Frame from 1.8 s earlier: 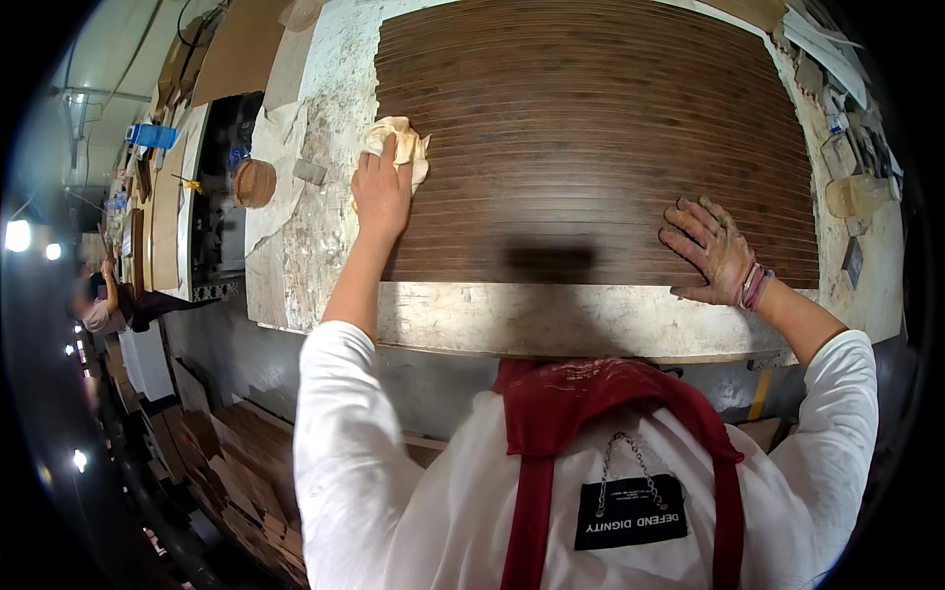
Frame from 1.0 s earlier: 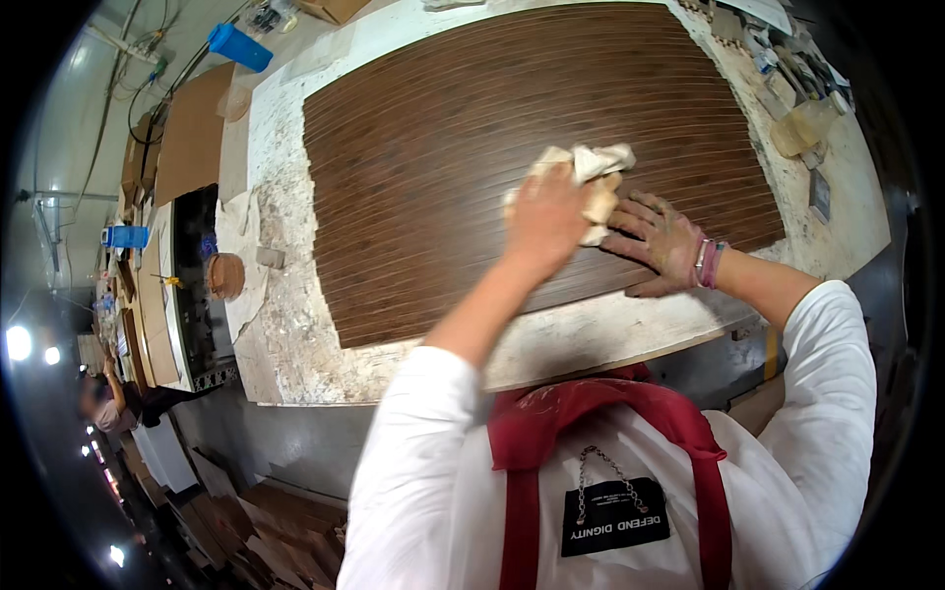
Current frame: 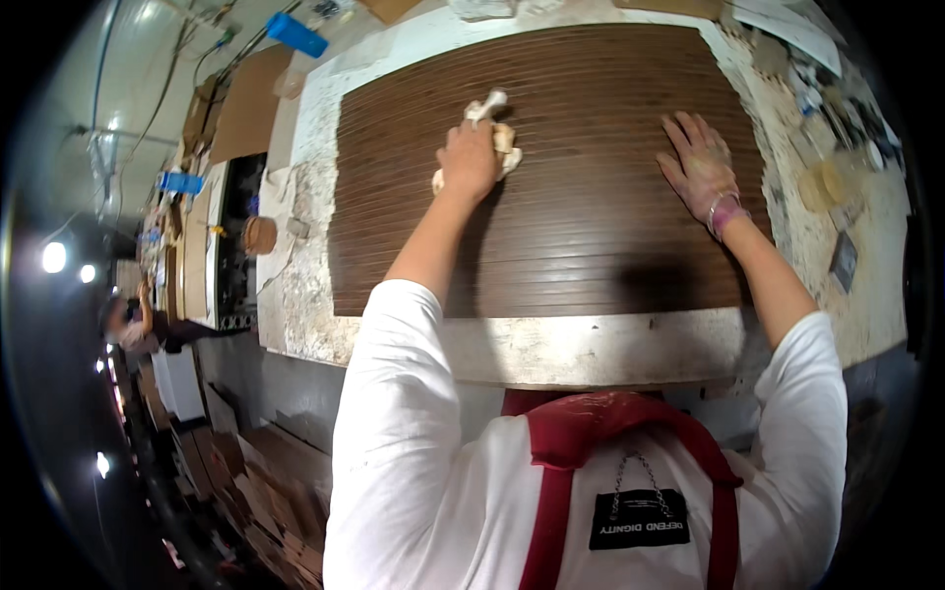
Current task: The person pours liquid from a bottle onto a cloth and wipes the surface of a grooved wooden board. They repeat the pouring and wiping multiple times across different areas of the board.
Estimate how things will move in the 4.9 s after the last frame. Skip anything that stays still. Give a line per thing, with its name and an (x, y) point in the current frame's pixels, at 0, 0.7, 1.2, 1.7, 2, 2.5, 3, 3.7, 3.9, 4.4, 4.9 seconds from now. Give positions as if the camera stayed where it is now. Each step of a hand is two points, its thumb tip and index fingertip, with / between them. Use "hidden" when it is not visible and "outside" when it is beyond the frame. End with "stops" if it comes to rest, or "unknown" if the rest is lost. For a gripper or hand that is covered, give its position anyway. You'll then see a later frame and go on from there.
stained cream cloth: (487, 140) (355, 161) (534, 148) (773, 247) (820, 280) (833, 301) hidden (906, 246) (855, 247) (823, 254) (826, 250)
clear bottle of yellowish liquid: (836, 180) (836, 180) (836, 180) (836, 180) (836, 180) (836, 180) (836, 180) (852, 185) (842, 157) (839, 161) (826, 171)
left hand: (501, 146)/(487, 130) (357, 182)/(350, 175) (500, 122)/(526, 113) (720, 192)/(706, 175) (809, 284)/(804, 263) (890, 284)/(871, 281) (826, 191)/(812, 128) (835, 190)/(868, 176) (822, 146)/(853, 164) (816, 152)/(839, 172) (809, 178)/(838, 185)
right hand: (666, 157)/(670, 120) (678, 161)/(675, 121) (671, 141)/(671, 113) (844, 278)/(843, 253) (853, 284)/(858, 254) (830, 316)/(813, 288) unknown

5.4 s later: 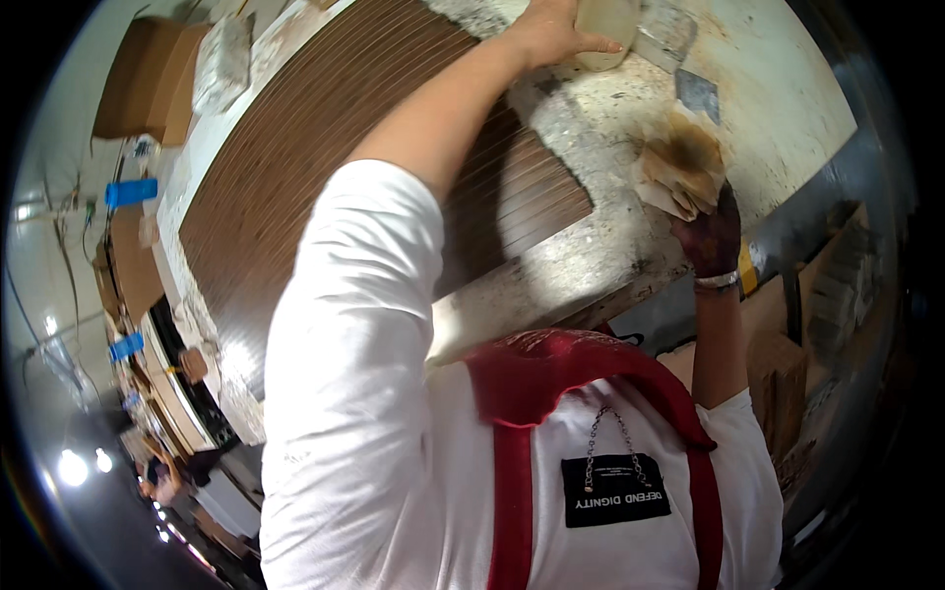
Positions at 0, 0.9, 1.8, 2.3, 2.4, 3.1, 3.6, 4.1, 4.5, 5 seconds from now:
stained cream cloth: (679, 162) (366, 300) (533, 129) (459, 207) (441, 220) (525, 106) (477, 197) (517, 167) (492, 146) (405, 235)
left hand: (599, 37)/outside (333, 349)/(295, 308) (335, 350)/(297, 311) (332, 352)/(293, 315) (332, 353)/(294, 314) (340, 350)/(301, 306) (360, 337)/(329, 290) stops
right hand: (722, 178)/(697, 158) (374, 282)/(381, 268) (570, 160)/(579, 146) (470, 198)/(477, 188) (477, 207)/(482, 192) (512, 157)/(529, 147) (506, 188)/(510, 169) (527, 170)/(540, 167) (518, 165)/(529, 166) (423, 203)/(431, 195)

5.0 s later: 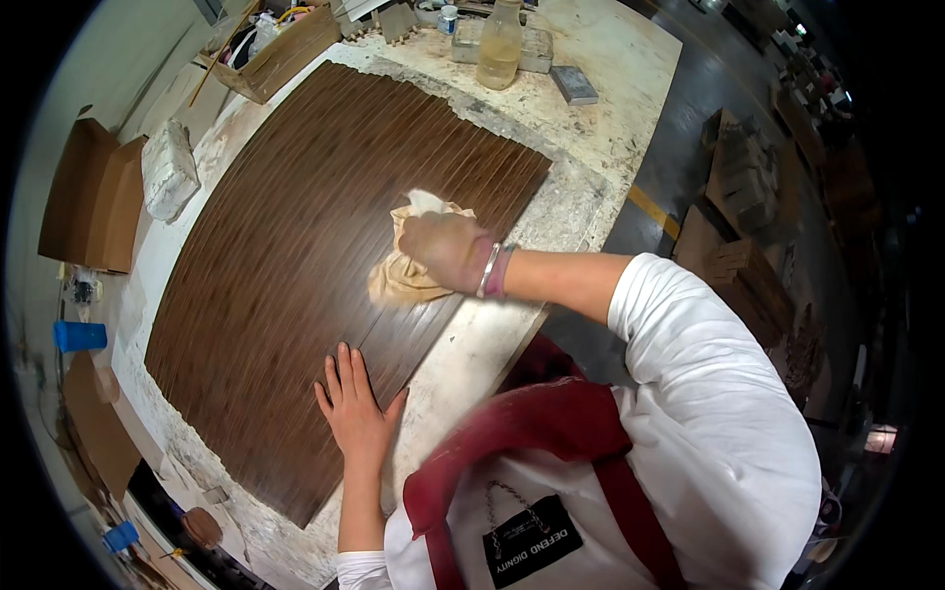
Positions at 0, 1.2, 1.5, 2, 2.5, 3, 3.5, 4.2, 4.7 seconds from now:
stained cream cloth: (413, 258) (447, 136) (419, 195) (446, 144) (419, 196) (440, 161) (435, 146) (427, 169) (520, 164)
right hand: (422, 218)/(424, 214) (469, 128)/(478, 133) (451, 174)/(454, 176) (476, 135)/(482, 129) (463, 170)/(457, 169) (471, 145)/(476, 136) (470, 149)/(473, 140) (483, 157)/(475, 156) (532, 147)/(514, 139)

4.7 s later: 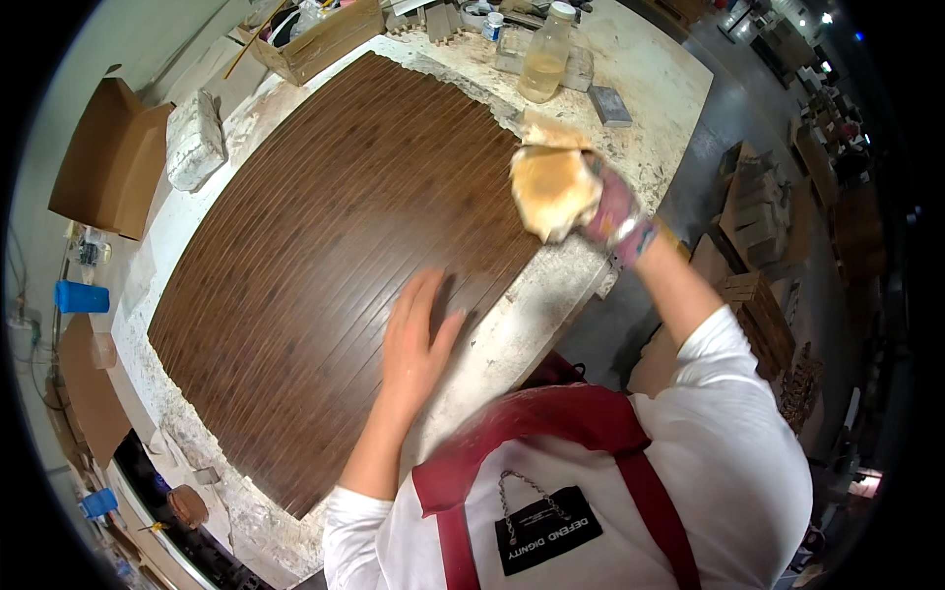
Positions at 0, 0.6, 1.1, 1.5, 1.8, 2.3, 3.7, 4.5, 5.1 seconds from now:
stained cream cloth: (554, 180) (557, 267) (479, 181) (510, 149) (532, 141) (527, 137) (584, 120) (538, 167) (516, 196)
left hand: (463, 320)/(433, 271) (528, 248)/(523, 227) (438, 205)/(411, 174) (444, 202)/(418, 171) (446, 202)/(417, 172) (445, 201)/(417, 172) (439, 205)/(414, 173) (484, 307)/(467, 251) (485, 317)/(477, 257)
right hand: (568, 166)/(549, 155) (583, 273)/(554, 238) (487, 189)/(484, 189) (515, 168)/(518, 170) (532, 146)/(534, 146) (527, 144)/(527, 143) (583, 112)/(576, 108) (542, 178)/(542, 174) (521, 215)/(521, 210)

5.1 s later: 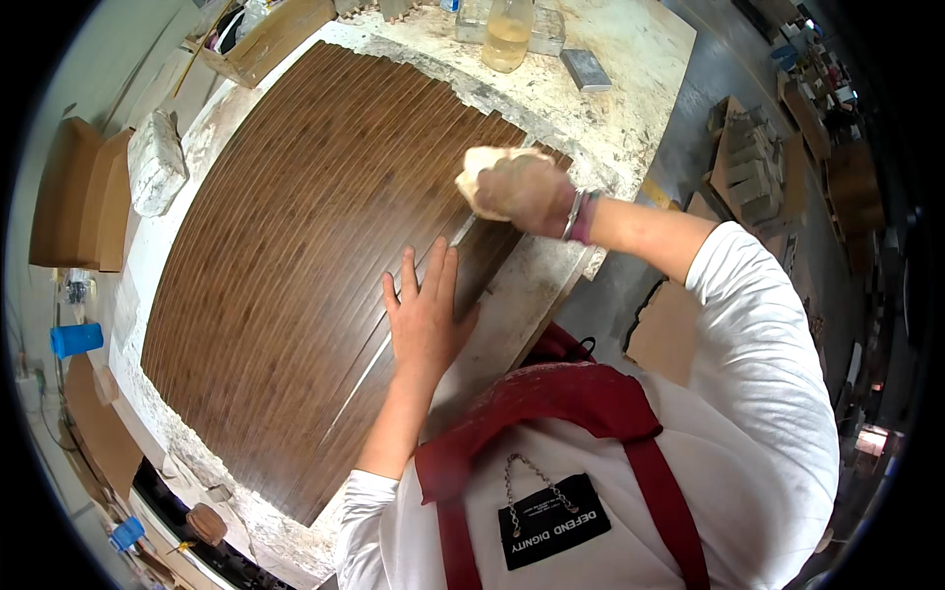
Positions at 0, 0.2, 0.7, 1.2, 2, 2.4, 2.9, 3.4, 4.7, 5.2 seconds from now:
stained cream cloth: (487, 177) (514, 140) (506, 137) (485, 171) (519, 126) (546, 120) (553, 121) (568, 113) (525, 124) (515, 157)
right hand: (495, 197)/(494, 192) (516, 151)/(512, 146) (511, 156)/(506, 150) (482, 180)/(486, 180) (518, 124)/(520, 129) (547, 124)/(545, 117) (554, 117)/(555, 115) (562, 102)/(565, 98) (527, 146)/(521, 146) (509, 166)/(514, 166)

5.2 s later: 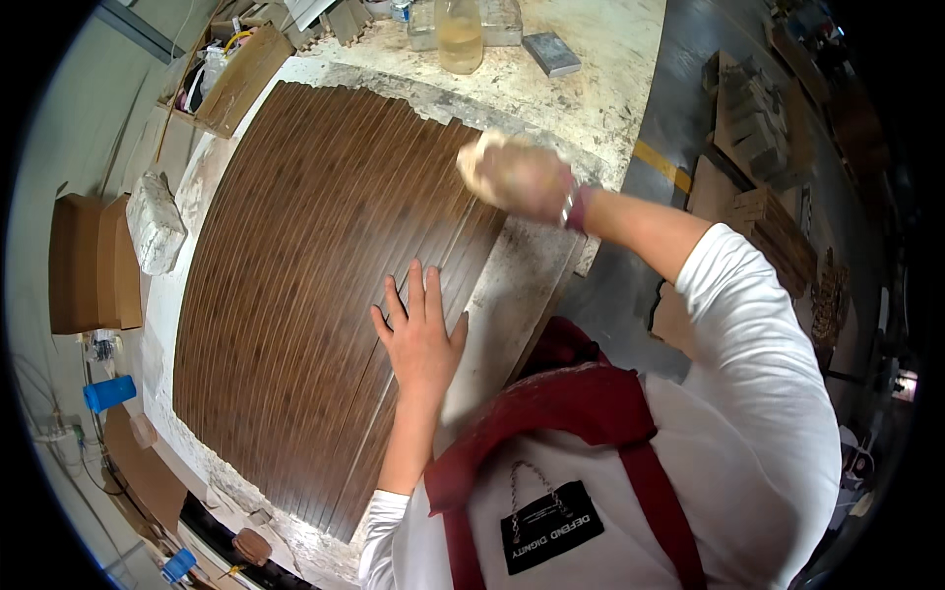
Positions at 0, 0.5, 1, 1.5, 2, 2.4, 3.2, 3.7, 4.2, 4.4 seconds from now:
stained cream cloth: (484, 164) (504, 118) (527, 109) (549, 97) (381, 223) (353, 255) (334, 444) (380, 345) (326, 307) (420, 145)
right hand: (478, 176)/(486, 173) (506, 118)/(497, 113) (527, 79)/(521, 76) (547, 79)/(549, 62) (378, 234)/(372, 234) (352, 285)/(346, 283) (343, 452)/(344, 444) (400, 354)/(385, 350) (345, 310)/(331, 301) (415, 143)/(425, 138)

